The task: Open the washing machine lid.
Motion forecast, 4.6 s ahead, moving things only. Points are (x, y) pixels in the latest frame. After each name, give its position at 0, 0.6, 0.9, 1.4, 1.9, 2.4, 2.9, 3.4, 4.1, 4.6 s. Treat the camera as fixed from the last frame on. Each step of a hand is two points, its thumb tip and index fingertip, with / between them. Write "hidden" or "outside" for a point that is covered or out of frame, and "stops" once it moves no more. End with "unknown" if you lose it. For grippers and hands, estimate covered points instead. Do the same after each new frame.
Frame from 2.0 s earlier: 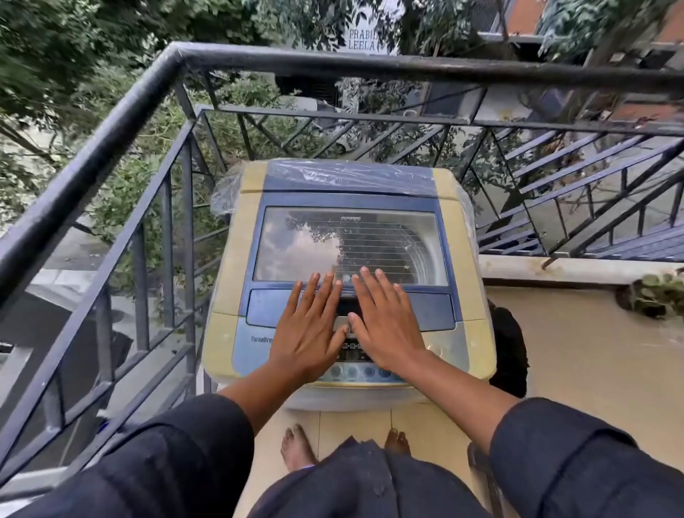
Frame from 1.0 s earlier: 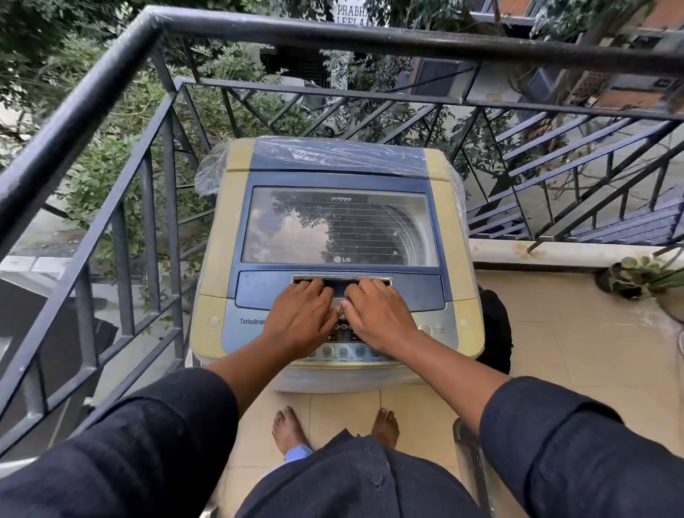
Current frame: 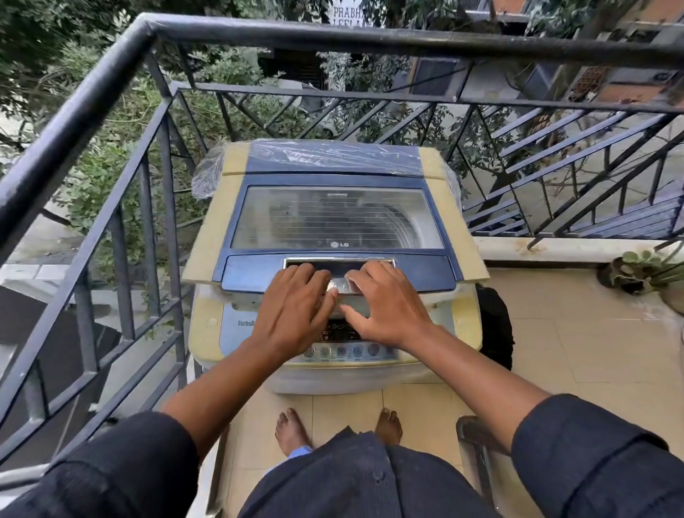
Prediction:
blue and cream washing machine lid with window: (338, 228) (337, 188) (337, 175) (339, 147) (341, 131) (339, 116) (339, 114) (339, 118) stops
left hand: (331, 286)/(323, 288) (324, 262)/(323, 228) (330, 245)/(320, 185) (344, 196)/(322, 136) (337, 151)/(322, 75) (328, 112)/(323, 26) (333, 101)/(324, 9) (329, 112)/(322, 21) (347, 144)/(318, 62) (356, 202)/(343, 159)
right hand: (344, 306)/(353, 286) (350, 208)/(356, 192) (352, 167)/(361, 156) (355, 185)/(368, 134) (356, 133)/(369, 73) (356, 92)/(366, 25) (352, 80)/(362, 13) (350, 86)/(363, 21) (362, 117)/(377, 59) (375, 172)/(386, 147)

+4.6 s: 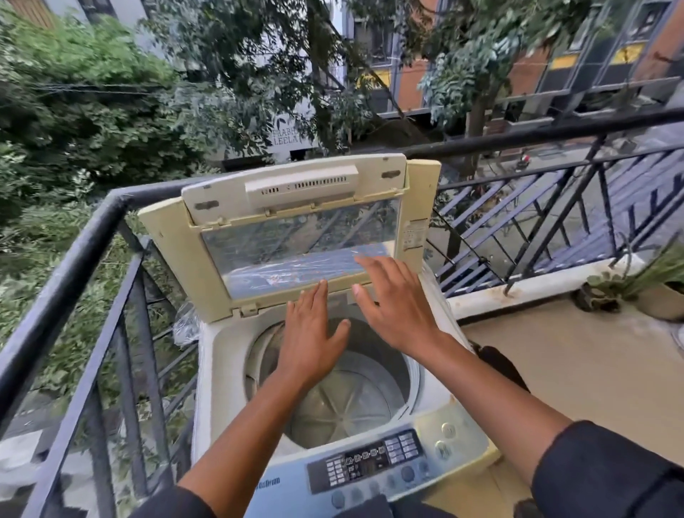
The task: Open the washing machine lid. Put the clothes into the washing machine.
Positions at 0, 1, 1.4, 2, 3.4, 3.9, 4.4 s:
black garment: (500, 365) (500, 365) (500, 365) (510, 357) (501, 315) (502, 303) (466, 310)
left hand: (347, 318)/(323, 279) (417, 368)/(422, 355) (488, 315)/(486, 307) (511, 341)/(508, 341) (501, 312)/(498, 302) (517, 274)/(524, 266) (488, 258)/(490, 252)
right hand: (358, 288)/(360, 262) (455, 370)/(449, 368) (514, 336)/(508, 335) (520, 369)/(519, 366) (528, 294)/(517, 290) (515, 381)/(528, 352) (517, 334)/(508, 333)

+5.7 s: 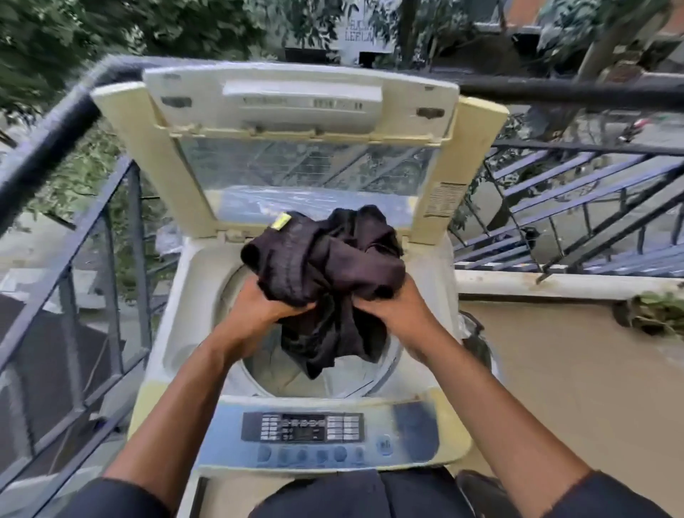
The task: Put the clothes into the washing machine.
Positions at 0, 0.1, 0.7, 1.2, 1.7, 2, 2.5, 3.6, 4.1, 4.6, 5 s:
black garment: (326, 283) (322, 285) (320, 365) stops
white garment: (488, 330) (488, 330) (488, 330) (488, 330) (488, 330) (488, 330) (461, 335) (476, 324) (458, 346) (442, 351) (463, 320)
left hand: (313, 308)/(302, 268) (305, 308)/(292, 266) (288, 349)/(302, 340) (410, 311)/(426, 304) (518, 317)/(521, 314) (483, 349)/(478, 347) (465, 344)/(461, 340) (486, 338)/(483, 329) (488, 357)/(473, 340) (475, 362)/(466, 348) (485, 337)/(459, 326)
right hand: (348, 299)/(357, 264) (341, 292)/(349, 265) (349, 356)/(337, 345) (477, 319)/(471, 310) (527, 336)/(520, 330) (493, 358)/(485, 354) (463, 336)/(461, 339) (474, 338)/(473, 346) (469, 353)/(468, 349) (447, 344)/(448, 345) (479, 311)/(495, 325)

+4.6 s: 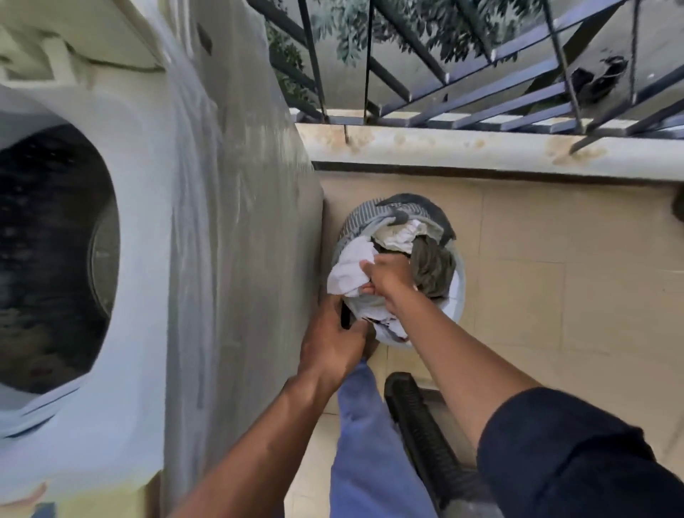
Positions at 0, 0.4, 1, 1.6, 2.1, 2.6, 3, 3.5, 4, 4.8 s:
white garment: (353, 272) (323, 260) (361, 167) (250, 201) hidden hidden outside (3, 346) stops
left hand: (358, 318)/(354, 291) (356, 295)/(325, 264) unknown
right hand: (360, 264)/(364, 264) (324, 257)/(358, 285) (490, 202)/(487, 119) (556, 135)/(515, 137) unknown

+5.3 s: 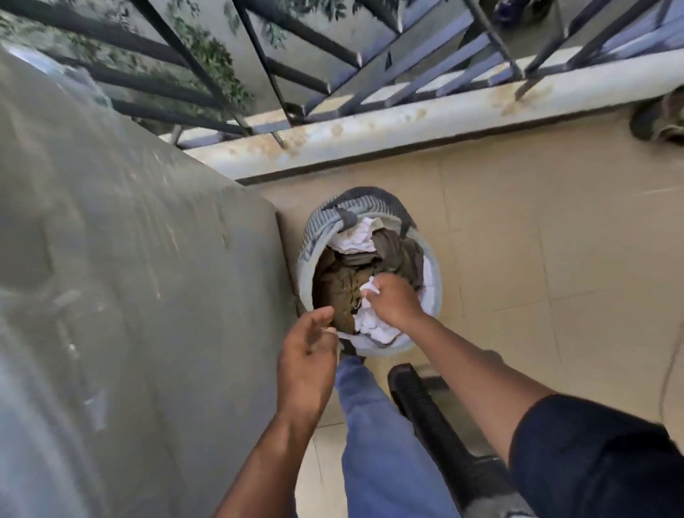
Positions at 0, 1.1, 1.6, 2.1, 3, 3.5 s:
white garment: (373, 315) (339, 494) (164, 402) hidden outside outside
olive-grey garment: (397, 256) hidden (400, 289) (379, 330) (362, 303) (362, 303)
left hand: (328, 336)/(336, 312) outside unknown

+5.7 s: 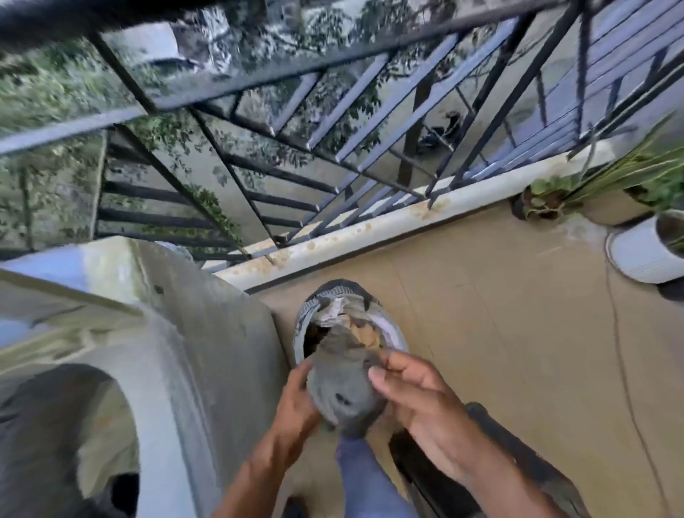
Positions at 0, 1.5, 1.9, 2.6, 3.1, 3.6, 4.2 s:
olive-grey garment: (344, 385) (48, 431) (118, 444) (118, 444) (118, 444) hidden hidden
left hand: (328, 379)/(330, 360) outside outside outside (299, 392)/(309, 390) (328, 378)/(327, 372) (318, 376)/(305, 363)
right hand: (371, 375)/(352, 373) outside outside outside (356, 387)/(349, 376) (356, 362)/(350, 350) (329, 355)/(326, 360)

